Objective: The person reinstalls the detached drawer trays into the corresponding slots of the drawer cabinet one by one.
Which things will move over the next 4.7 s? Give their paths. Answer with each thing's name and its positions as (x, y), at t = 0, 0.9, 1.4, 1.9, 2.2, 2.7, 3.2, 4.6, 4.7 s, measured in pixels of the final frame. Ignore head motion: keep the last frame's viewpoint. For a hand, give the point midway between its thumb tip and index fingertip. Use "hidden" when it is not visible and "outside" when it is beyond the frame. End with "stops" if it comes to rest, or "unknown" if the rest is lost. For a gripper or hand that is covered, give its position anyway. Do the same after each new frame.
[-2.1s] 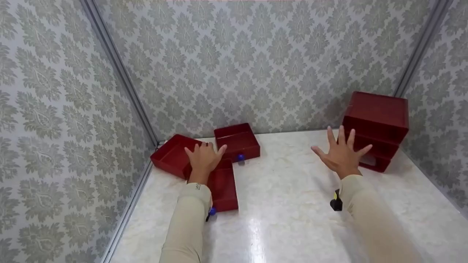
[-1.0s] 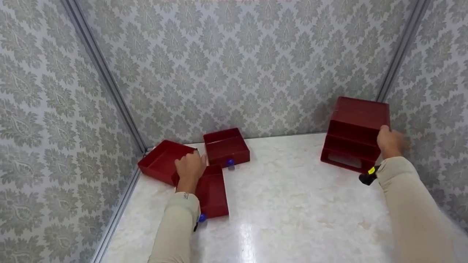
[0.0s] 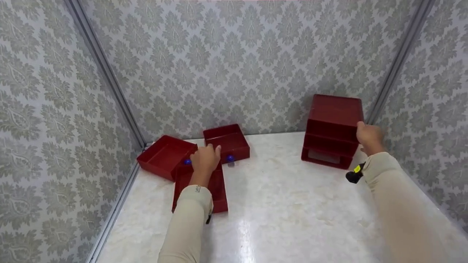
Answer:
red drawer cabinet: (333, 129) (293, 130) (291, 129) (292, 129) (292, 130) hidden hidden (291, 129) (291, 129)
red drawer tray with blue knob: (213, 189) (213, 189) (213, 189) (213, 189) (213, 189) (204, 186) (205, 188) (295, 189) (296, 189)
left hand: (213, 148) (268, 131) (267, 132) (253, 167) (218, 204) (206, 211) (209, 213) (312, 208) (313, 206)
right hand: (357, 124) (313, 121) stops

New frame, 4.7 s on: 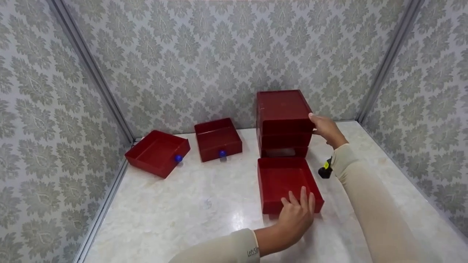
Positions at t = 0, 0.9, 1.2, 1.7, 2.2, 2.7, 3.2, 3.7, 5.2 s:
red drawer tray with blue knob: (288, 185) (292, 172) (290, 170) (291, 170) (290, 168) (288, 163) (284, 154) (288, 152) (288, 152)
left hand: (306, 201) (306, 184) (304, 181) (306, 199) (306, 208) (305, 198) (287, 174) unknown

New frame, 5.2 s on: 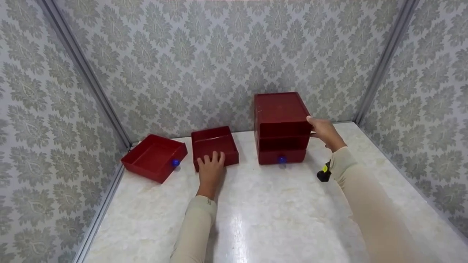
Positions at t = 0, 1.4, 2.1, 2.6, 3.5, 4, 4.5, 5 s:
red drawer tray with blue knob: (215, 147) (263, 180) (289, 177) (291, 173) (288, 157) (288, 155) (288, 154) (284, 148)
left hand: (216, 160) (264, 194) (292, 193) (294, 190) (294, 166) (294, 163) (296, 185) (286, 171)

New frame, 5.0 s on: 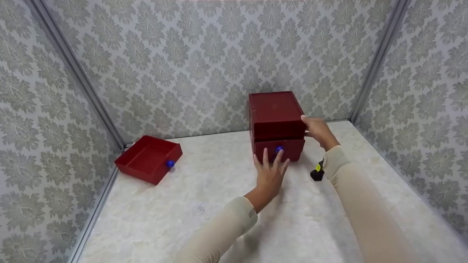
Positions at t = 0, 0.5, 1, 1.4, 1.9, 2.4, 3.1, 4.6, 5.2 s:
red drawer tray with blue knob: (148, 159) (148, 159) (148, 159) (148, 159) (147, 158) (154, 158) (166, 159) (263, 170) (282, 166)
left hand: (281, 171) (278, 165) (259, 155) (201, 144) (173, 160) (165, 170) (173, 168) (263, 194) (283, 188)

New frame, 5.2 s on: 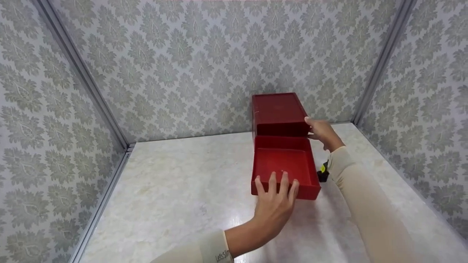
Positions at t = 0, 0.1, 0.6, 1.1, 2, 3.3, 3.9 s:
red drawer tray with blue knob: (284, 167) (287, 165) (290, 155) (291, 154) (289, 142) (287, 136) (284, 134)
left hand: (285, 190) (287, 187) (295, 174) (296, 177) (297, 151) (287, 150) (269, 162)

